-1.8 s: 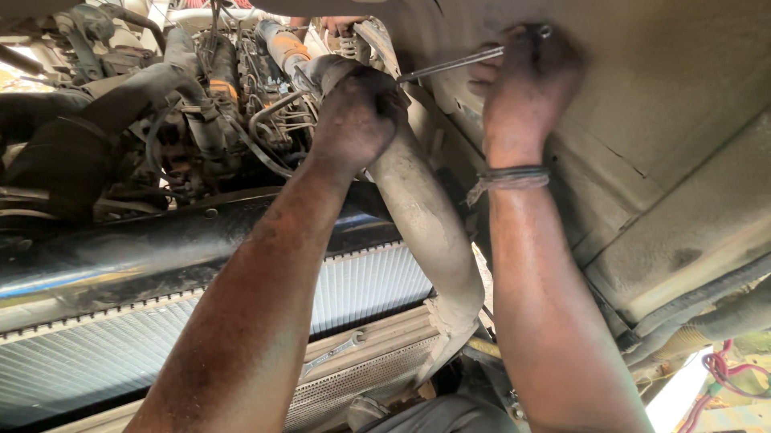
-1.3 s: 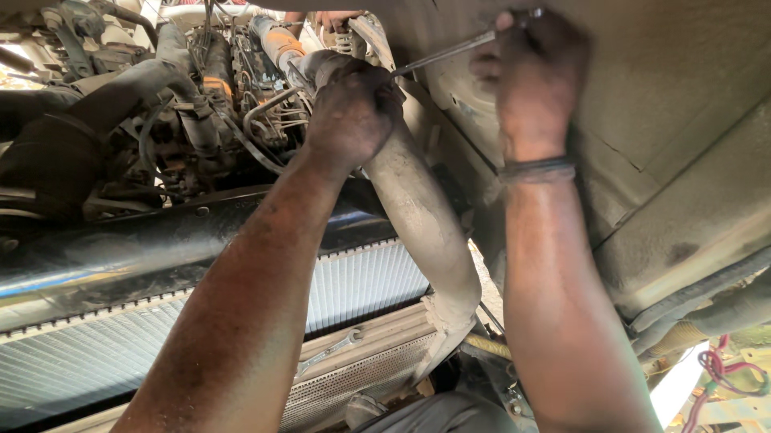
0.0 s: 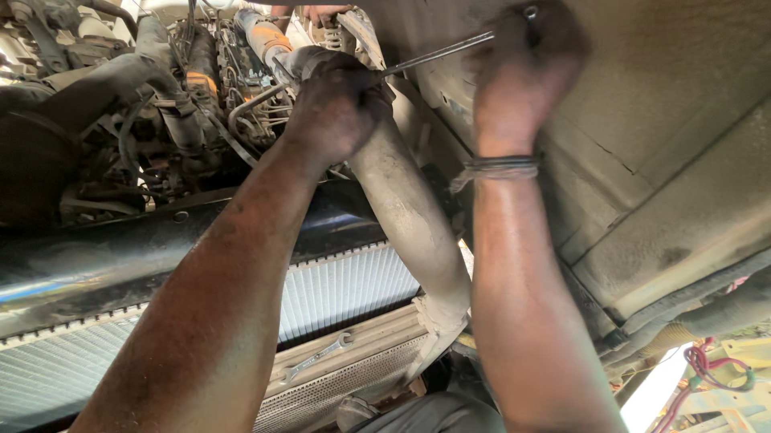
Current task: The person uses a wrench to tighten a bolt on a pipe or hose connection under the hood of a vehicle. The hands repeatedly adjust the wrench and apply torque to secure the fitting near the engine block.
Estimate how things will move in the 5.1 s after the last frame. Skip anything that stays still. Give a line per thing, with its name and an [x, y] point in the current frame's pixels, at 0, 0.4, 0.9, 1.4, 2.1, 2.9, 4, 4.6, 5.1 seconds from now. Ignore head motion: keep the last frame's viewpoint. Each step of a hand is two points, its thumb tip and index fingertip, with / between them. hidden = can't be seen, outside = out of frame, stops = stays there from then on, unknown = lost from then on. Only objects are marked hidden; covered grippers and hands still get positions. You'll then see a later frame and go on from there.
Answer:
long silver ring wrench: [455, 47] [449, 67] [388, 136] [372, 141] [385, 135] [447, 51] [452, 48] [453, 42] [455, 54]
left hand: [374, 96]/[381, 91] [371, 93]/[379, 83] [368, 101]/[370, 92] [383, 91]/[362, 78] [380, 78]/[365, 84] [375, 97]/[377, 85] [382, 98]/[380, 89] [372, 96]/[383, 85] [372, 100]/[380, 89]
right hand: [513, 11]/[507, 24] [500, 70]/[500, 51] [411, 210]/[405, 160] [363, 207]/[371, 171] [381, 195]/[385, 170] [511, 28]/[506, 18] [512, 12]/[504, 19] [500, 11]/[491, 25] [503, 19]/[500, 50]

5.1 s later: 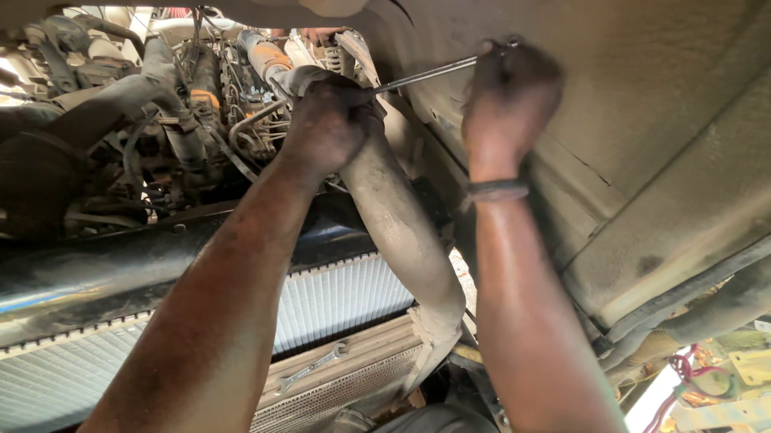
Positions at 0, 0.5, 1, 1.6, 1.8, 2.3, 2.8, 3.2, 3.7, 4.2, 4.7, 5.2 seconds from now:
long silver ring wrench: [441, 70] [438, 68] [434, 79] [383, 145] [369, 154] [373, 155] [373, 158] [434, 97] [426, 77] [427, 70] [425, 66] [424, 74]
left hand: [365, 113]/[372, 102] [365, 113]/[373, 102] [361, 108]/[370, 88] [356, 105]/[354, 101] [366, 106]/[355, 99] [373, 100]/[353, 88] [359, 85]/[350, 91] [353, 102]/[364, 93] [359, 110]/[368, 94] [360, 112]/[366, 105] [360, 112]/[368, 106] [364, 111]/[359, 101]
right hand: [485, 37]/[483, 66] [490, 43]/[486, 47] [500, 55]/[479, 53] [401, 217]/[397, 168] [365, 238]/[366, 186] [366, 207]/[373, 180] [381, 207]/[376, 184] [476, 95]/[465, 89] [478, 60]/[470, 51] [489, 38]/[480, 37] [490, 26]/[482, 34] [486, 40]/[481, 47]

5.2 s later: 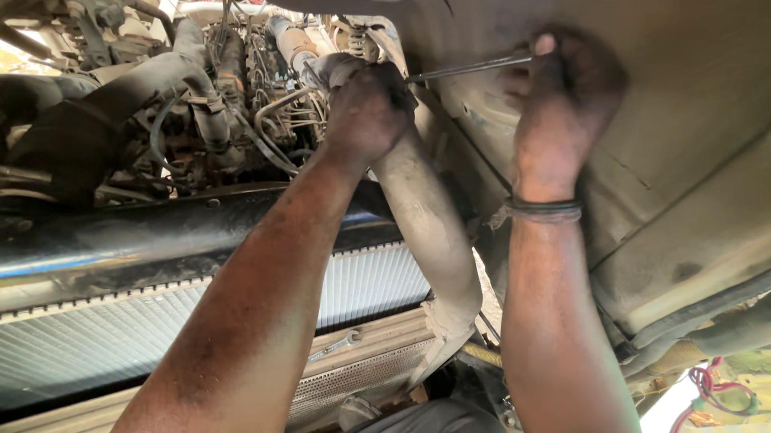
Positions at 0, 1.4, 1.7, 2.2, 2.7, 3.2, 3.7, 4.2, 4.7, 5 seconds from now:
long silver ring wrench: [475, 66] [482, 57] [479, 59] [483, 69] [465, 112] [435, 136] [433, 135] [433, 134] [402, 152] [417, 143]
left hand: [403, 101]/[398, 90] [399, 100]/[406, 89] [396, 98]/[405, 92] [397, 98]/[406, 86] [400, 104]/[402, 91] [400, 91]/[402, 82] [411, 84]/[401, 87] [415, 82]/[398, 77] [411, 96]/[406, 93] [421, 92]/[399, 84]
right hand: [544, 35]/[537, 42] [534, 28]/[539, 41] [541, 35]/[554, 36] [526, 60]/[536, 54] [503, 169]/[499, 121] [455, 214]/[459, 158] [432, 210]/[446, 158] [447, 192]/[451, 159] [414, 239]/[406, 176] [417, 200]/[427, 161]

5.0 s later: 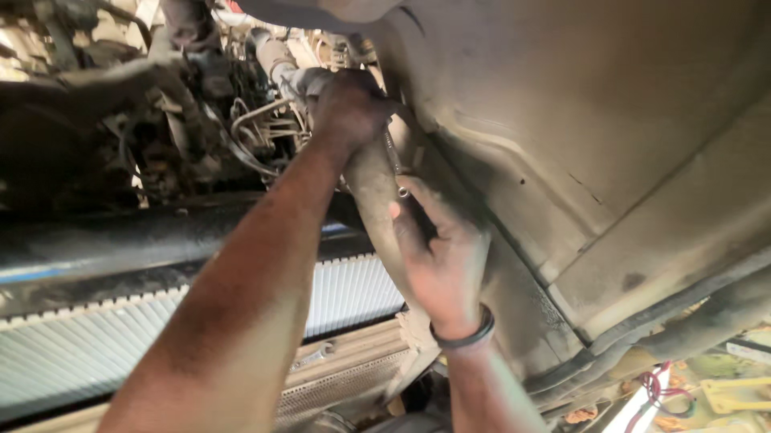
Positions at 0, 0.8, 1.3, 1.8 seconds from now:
long silver ring wrench: [393, 155] [391, 156] [430, 125] [443, 72]
left hand: [398, 108]/[377, 100] [386, 103]/[370, 100] [368, 92]/[372, 97] [379, 111]/[378, 108]
right hand: [394, 211]/[403, 173] [405, 192]/[403, 175] [466, 147]/[464, 143] [484, 49]/[489, 58]

